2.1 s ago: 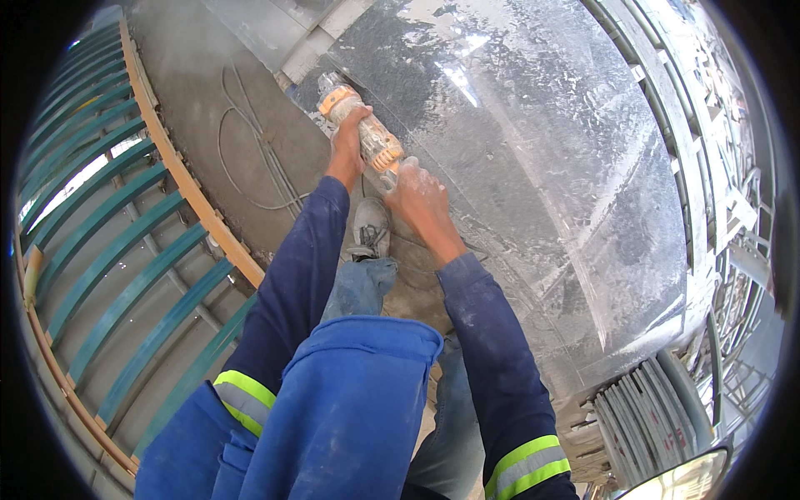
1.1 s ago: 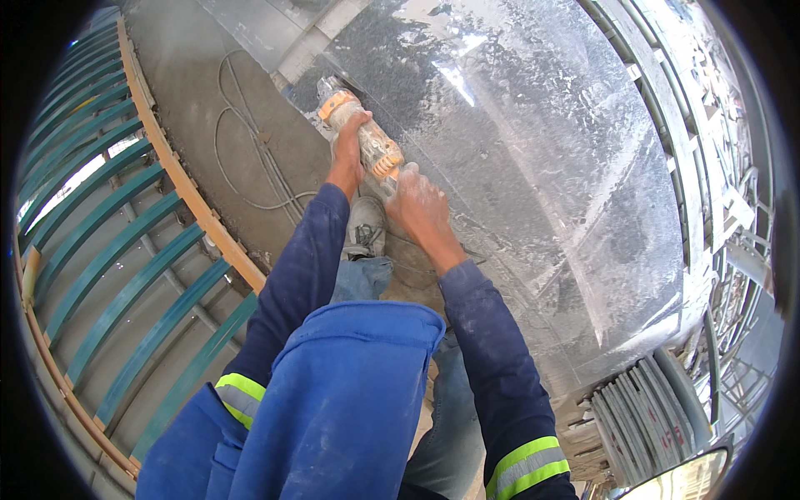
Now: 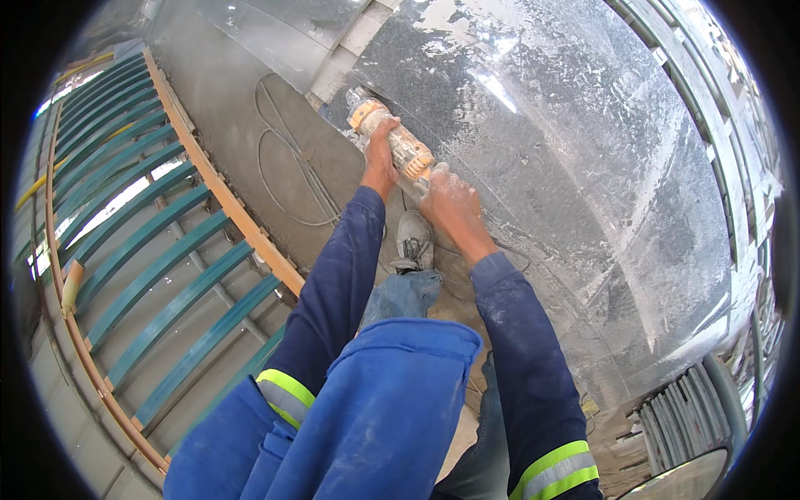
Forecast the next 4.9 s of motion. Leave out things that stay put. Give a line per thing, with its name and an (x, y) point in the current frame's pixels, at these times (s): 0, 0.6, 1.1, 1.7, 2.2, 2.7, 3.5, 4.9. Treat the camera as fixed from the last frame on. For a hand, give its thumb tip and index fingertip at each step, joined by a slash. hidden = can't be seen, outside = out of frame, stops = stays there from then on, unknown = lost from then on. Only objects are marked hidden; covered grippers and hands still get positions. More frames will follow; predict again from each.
dusty orange angle grinder: (391, 137) (399, 141) (399, 146) (398, 141) (402, 141) (403, 151) stops
left hand: (396, 120)/(397, 122) (415, 138)/(412, 136) (416, 140)/(415, 141) (415, 133)/(413, 135) (416, 134)/(416, 135) (419, 144)/(418, 146) stops
right hand: (436, 190)/(442, 178) (447, 203)/(453, 192) (445, 202)/(452, 191) (441, 196)/(448, 183) (447, 197)/(452, 185) (449, 208)/(454, 197) (451, 206)/(457, 195) (455, 205)/(462, 199)

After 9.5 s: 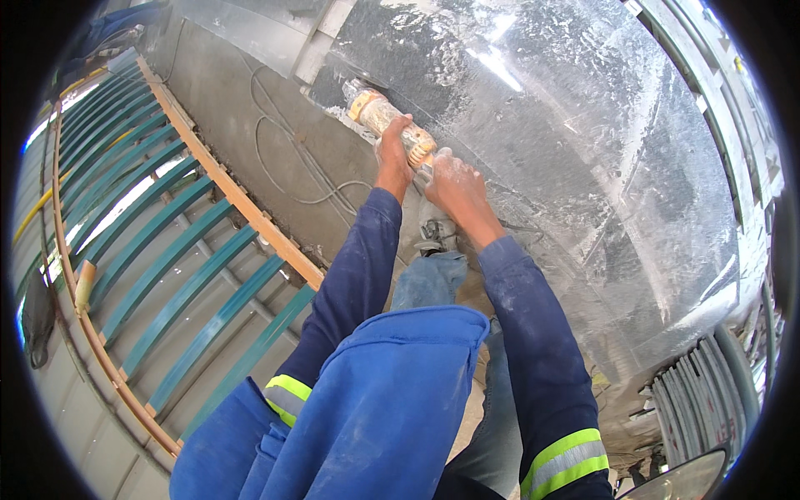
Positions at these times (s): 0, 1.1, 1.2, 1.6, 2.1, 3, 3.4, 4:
right hand: (440, 177)/(445, 165) (441, 173)/(446, 161) (439, 171)/(444, 159) (449, 186)/(454, 175) (445, 179)/(450, 167) (452, 191)/(456, 178) (440, 172)/(446, 160) (448, 185)/(454, 172)

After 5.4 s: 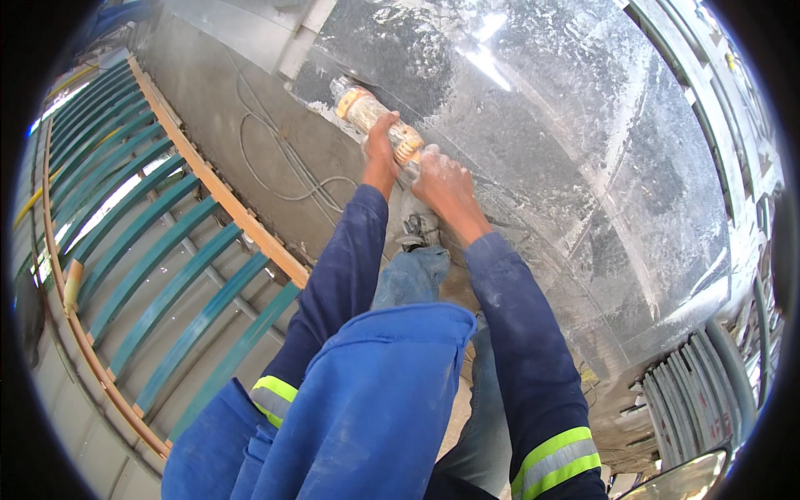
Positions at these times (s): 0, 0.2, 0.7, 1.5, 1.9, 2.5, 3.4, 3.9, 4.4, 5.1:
dusty orange angle grinder: (381, 122) (388, 132) (382, 123) (383, 125) (382, 125) (390, 134) (385, 125) (394, 136) (392, 134) (385, 125)
left hand: (395, 115)/(395, 117) (400, 122)/(401, 124) (396, 116)/(397, 117) (397, 116)/(398, 119) (399, 117)/(399, 119) (406, 126)/(405, 127) (399, 117)/(400, 120) (409, 128)/(409, 129) (407, 127)/(407, 128) (399, 117)/(399, 120)
right hand: (427, 174)/(433, 162) (433, 183)/(440, 171) (430, 174)/(435, 163) (430, 180)/(436, 165) (433, 177)/(438, 165) (438, 188)/(444, 175) (435, 177)/(439, 166) (442, 191)/(448, 177) (440, 188)/(445, 176) (432, 176)/(437, 165)

